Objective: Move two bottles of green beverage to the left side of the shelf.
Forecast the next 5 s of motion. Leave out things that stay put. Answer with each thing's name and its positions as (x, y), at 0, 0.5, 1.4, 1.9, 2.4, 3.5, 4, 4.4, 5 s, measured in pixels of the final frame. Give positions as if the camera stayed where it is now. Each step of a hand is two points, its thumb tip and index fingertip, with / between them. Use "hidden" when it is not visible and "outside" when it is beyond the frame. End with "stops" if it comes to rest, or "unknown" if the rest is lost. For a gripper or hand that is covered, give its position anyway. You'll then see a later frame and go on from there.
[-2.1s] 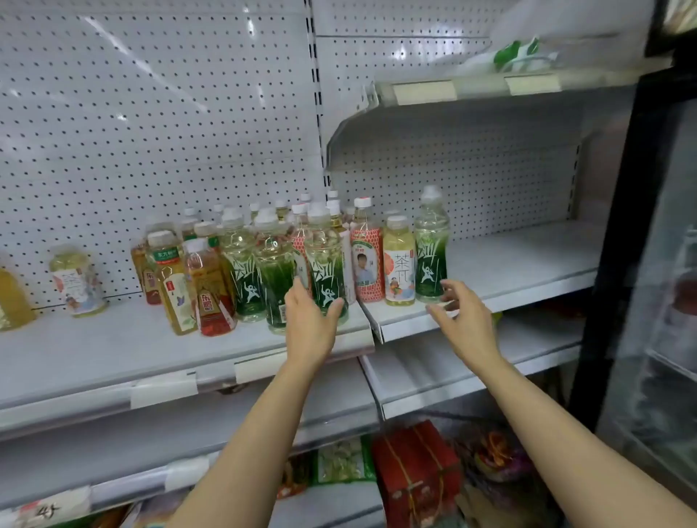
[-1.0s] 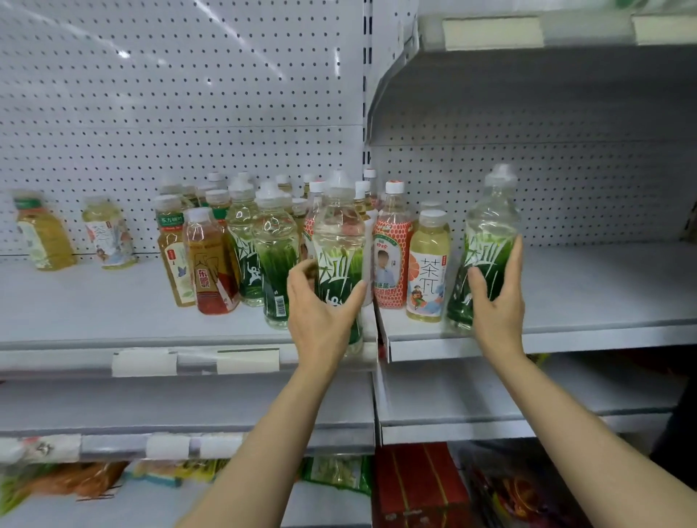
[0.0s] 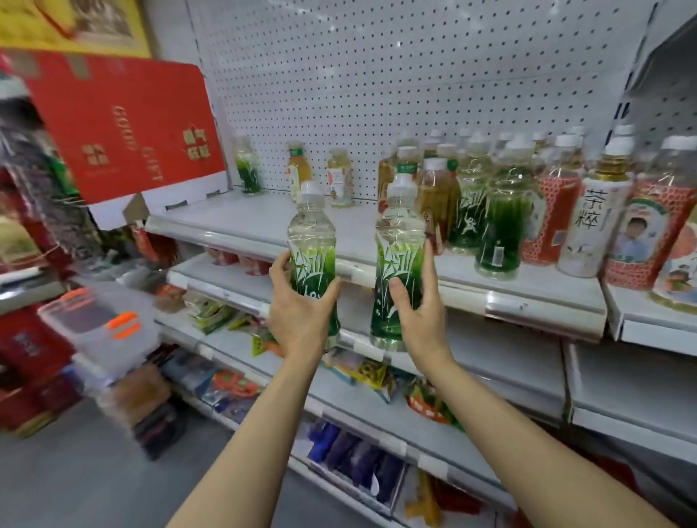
green drink bottle: (313, 261) (216, 250) (175, 195) (186, 177) (213, 170) (241, 170) stops
green drink bottle: (397, 265) (282, 242) (216, 195) (216, 181) (249, 168) (265, 168) (264, 173) stops
left hand: (339, 276)/(290, 254) (236, 258)/(191, 247) (186, 203)/(157, 193) (192, 183)/(169, 170) (219, 176)/(202, 165) (243, 183)/(230, 171) (234, 179)/(227, 163) (246, 195)/(251, 186) (310, 213)/(319, 201)
right hand: (391, 274)/(426, 236) (274, 249)/(301, 216) (209, 201)/(230, 178) (209, 184)/(232, 167) (240, 176)/(256, 164) (258, 175)/(273, 167) (251, 173)/(261, 169) (262, 195)/(273, 192) (331, 240)/(345, 238)

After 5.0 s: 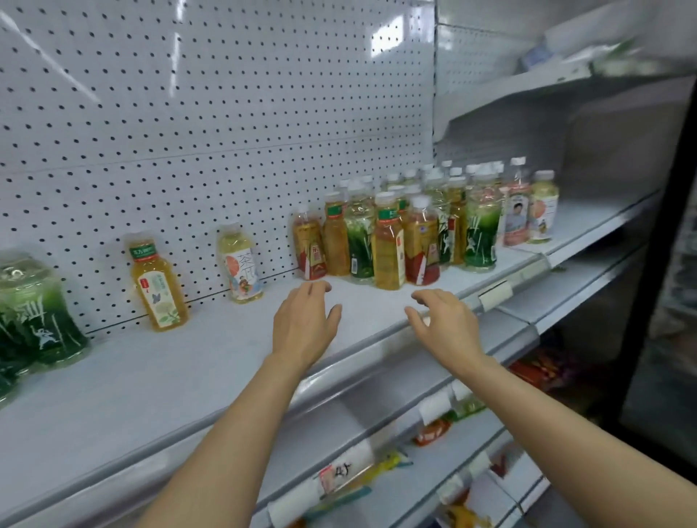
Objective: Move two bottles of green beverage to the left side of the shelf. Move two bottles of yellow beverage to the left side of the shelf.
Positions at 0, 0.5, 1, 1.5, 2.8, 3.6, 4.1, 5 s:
green drink bottle: (360, 233) (360, 233) (353, 232) (334, 221) (113, 369) outside outside outside
green drink bottle: (482, 221) (482, 221) (485, 218) (490, 215) (266, 293) (83, 346) (47, 329) (41, 317)
left hand: (338, 298)/(328, 282) (363, 247)/(345, 243) (365, 221)/(352, 226) (337, 200)/(312, 211) (89, 323)/(70, 370) outside outside outside
right hand: (410, 308)/(416, 298) (490, 270)/(494, 255) (473, 241)/(500, 214) (476, 225)/(495, 203) (272, 297)/(274, 256) (37, 359)/(106, 308) (23, 353)/(54, 317) (48, 344)/(70, 326)

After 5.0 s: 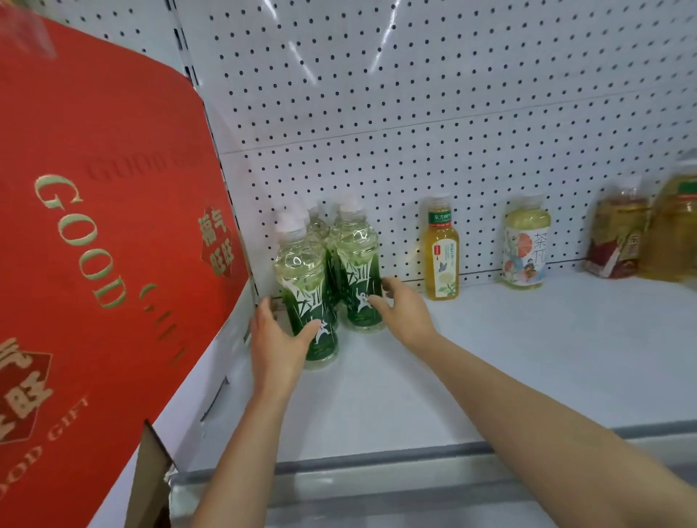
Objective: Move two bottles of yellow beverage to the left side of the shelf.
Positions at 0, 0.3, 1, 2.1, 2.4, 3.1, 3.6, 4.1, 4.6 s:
green drink bottle: outside outside outside outside outside outside outside outside (495, 308)
yellow tea bottle with green neck band: outside outside outside outside outside outside outside (578, 323) (400, 330)
left hand: (321, 318)/(277, 293) (385, 308)/(368, 280) outside/(688, 339) outside outside outside outside (605, 303)/(531, 290) (400, 307)/(377, 309)
right hand: (369, 294)/(378, 280) (458, 291)/(470, 276) outside outside outside outside outside outside (490, 221)/(483, 215)

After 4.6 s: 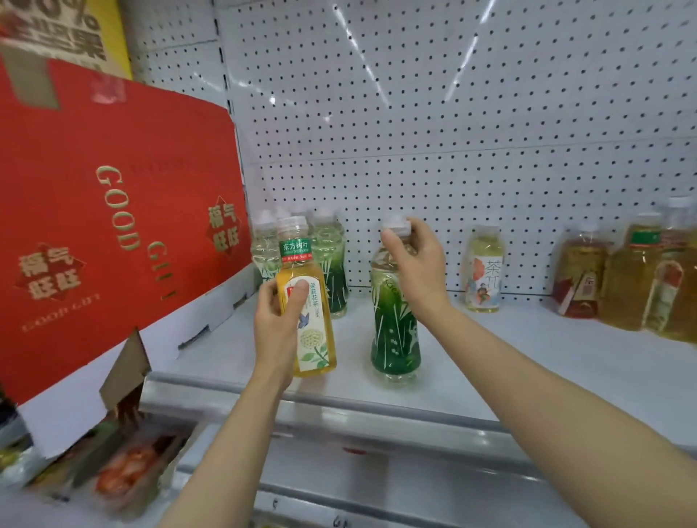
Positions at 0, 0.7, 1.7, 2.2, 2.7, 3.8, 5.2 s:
green drink bottle: (395, 305) (317, 281) (324, 264) (325, 272) (319, 277) stops
yellow tea bottle with green neck band: (305, 302) (238, 280) (377, 295) (407, 285) (435, 277) (413, 264) (431, 269)
yellow tea bottle with green neck band: (407, 264) (407, 264) (407, 264) (407, 264) (404, 261) (385, 264) (388, 272)
left hand: (304, 283)/(297, 285) (243, 269)/(245, 264) (355, 269)/(374, 272) (347, 295)/(311, 288) (405, 276)/(383, 256) (397, 287)/(368, 265) outside
right hand: (382, 231)/(390, 228) (298, 225)/(321, 219) (373, 316)/(393, 280) (404, 306)/(418, 274) (430, 297)/(444, 267) (417, 282)/(429, 271) outside

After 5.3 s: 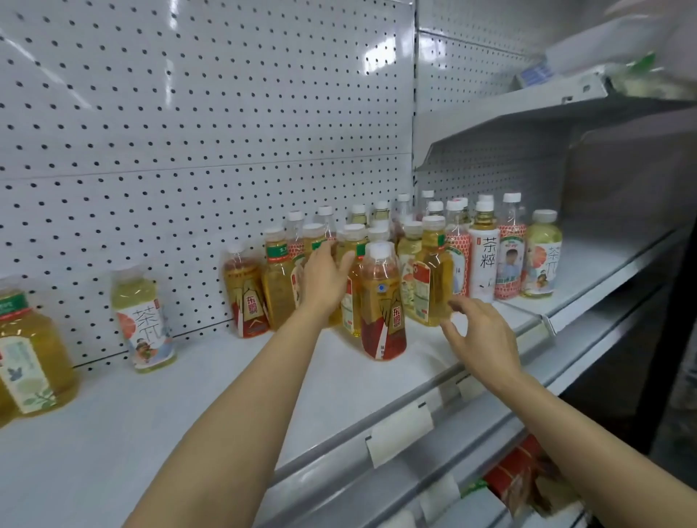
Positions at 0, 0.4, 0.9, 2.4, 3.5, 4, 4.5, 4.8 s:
yellow tea bottle with green neck band: (352, 283) (351, 283) (340, 296) (37, 459) (6, 451) outside outside outside
yellow tea bottle with green neck band: (432, 273) (432, 273) (433, 273) (237, 386) (176, 400) (65, 396) (10, 388) (6, 371)
left hand: (350, 250)/(333, 239) (357, 248)/(348, 240) (360, 253)/(344, 248) (28, 440)/(15, 405) (86, 451)/outside outside outside outside
right hand: (443, 319)/(450, 302) (431, 297)/(453, 272) (416, 282)/(447, 270) (215, 404)/(259, 362) (138, 463)/(191, 381) outside/(105, 369) outside/(48, 368) outside/(45, 366)

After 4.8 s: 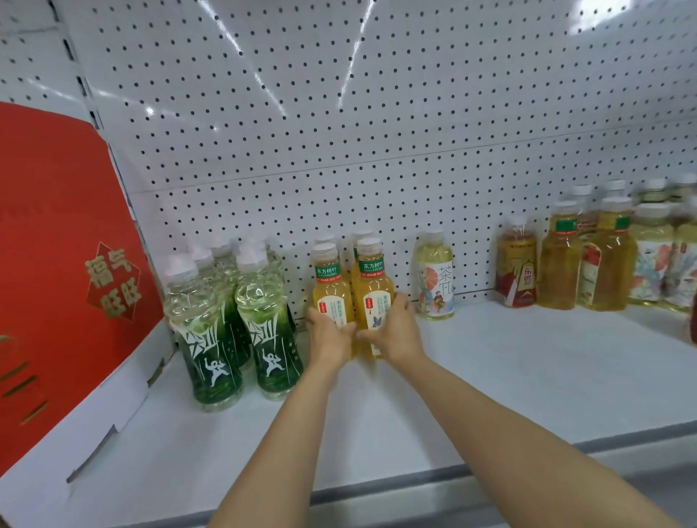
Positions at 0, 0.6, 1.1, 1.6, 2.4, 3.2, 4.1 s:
yellow tea bottle with green neck band: (560, 258) (560, 258) (560, 258) (560, 258) (557, 256) (513, 282) (478, 330)
yellow tea bottle with green neck band: (607, 257) (607, 257) (607, 257) (607, 257) (605, 252) (597, 266) (563, 303)
left hand: (352, 323)/(322, 309) (354, 318)/(313, 302) (456, 307)/(426, 278) (569, 314)/(534, 292) (573, 221)/(553, 223) (512, 228)/(508, 231) (482, 252)/(464, 256)
right hand: (355, 333)/(388, 299) (357, 325)/(389, 301) (498, 323)/(514, 294) (658, 341)/(673, 311) (600, 263)/(639, 237) (573, 240)/(606, 232) (557, 297)/(577, 271)

